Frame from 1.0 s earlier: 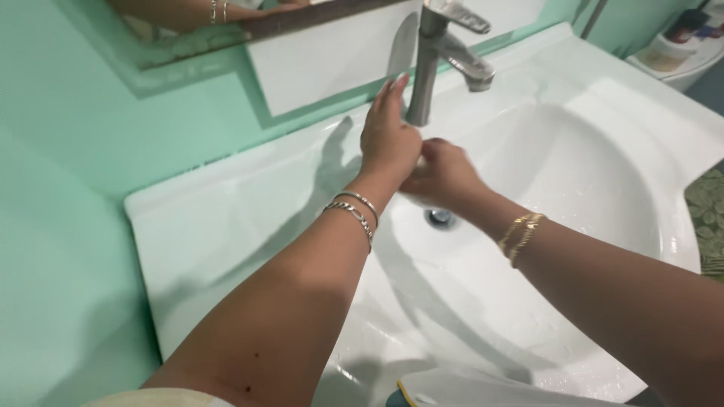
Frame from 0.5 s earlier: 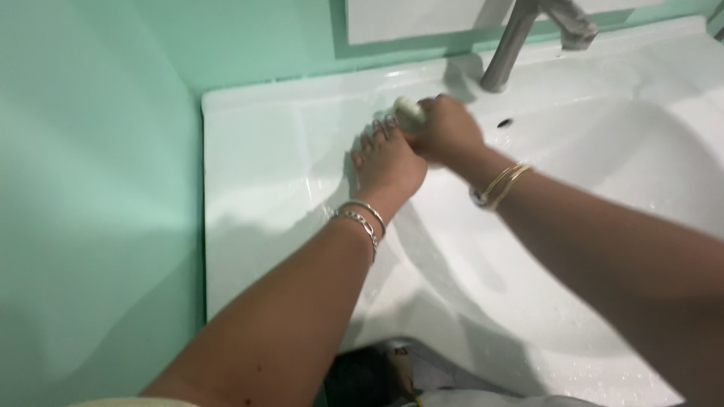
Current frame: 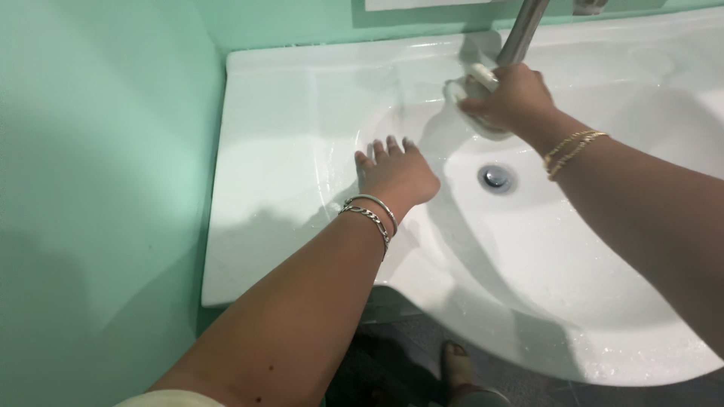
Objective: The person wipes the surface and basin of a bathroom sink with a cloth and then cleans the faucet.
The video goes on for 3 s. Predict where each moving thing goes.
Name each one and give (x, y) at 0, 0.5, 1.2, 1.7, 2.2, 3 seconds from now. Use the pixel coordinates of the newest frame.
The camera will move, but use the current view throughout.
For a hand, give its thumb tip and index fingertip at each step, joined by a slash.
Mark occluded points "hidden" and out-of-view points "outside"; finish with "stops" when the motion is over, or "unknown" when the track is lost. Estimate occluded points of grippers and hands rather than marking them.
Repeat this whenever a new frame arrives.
small white cleaning cloth: (480, 95) (562, 64) (518, 59) (522, 64) (528, 26) (509, 28)
left hand: (418, 174)/(402, 137) (521, 142)/(485, 100) (510, 134)/(502, 86) (507, 138)/(497, 86) (502, 50)/(492, 45) (497, 72)/(478, 55)
right hand: (461, 106)/(487, 88) (548, 82)/(571, 60) (506, 77)/(528, 46) (511, 84)/(527, 63) outside/(516, 18) outside/(499, 22)

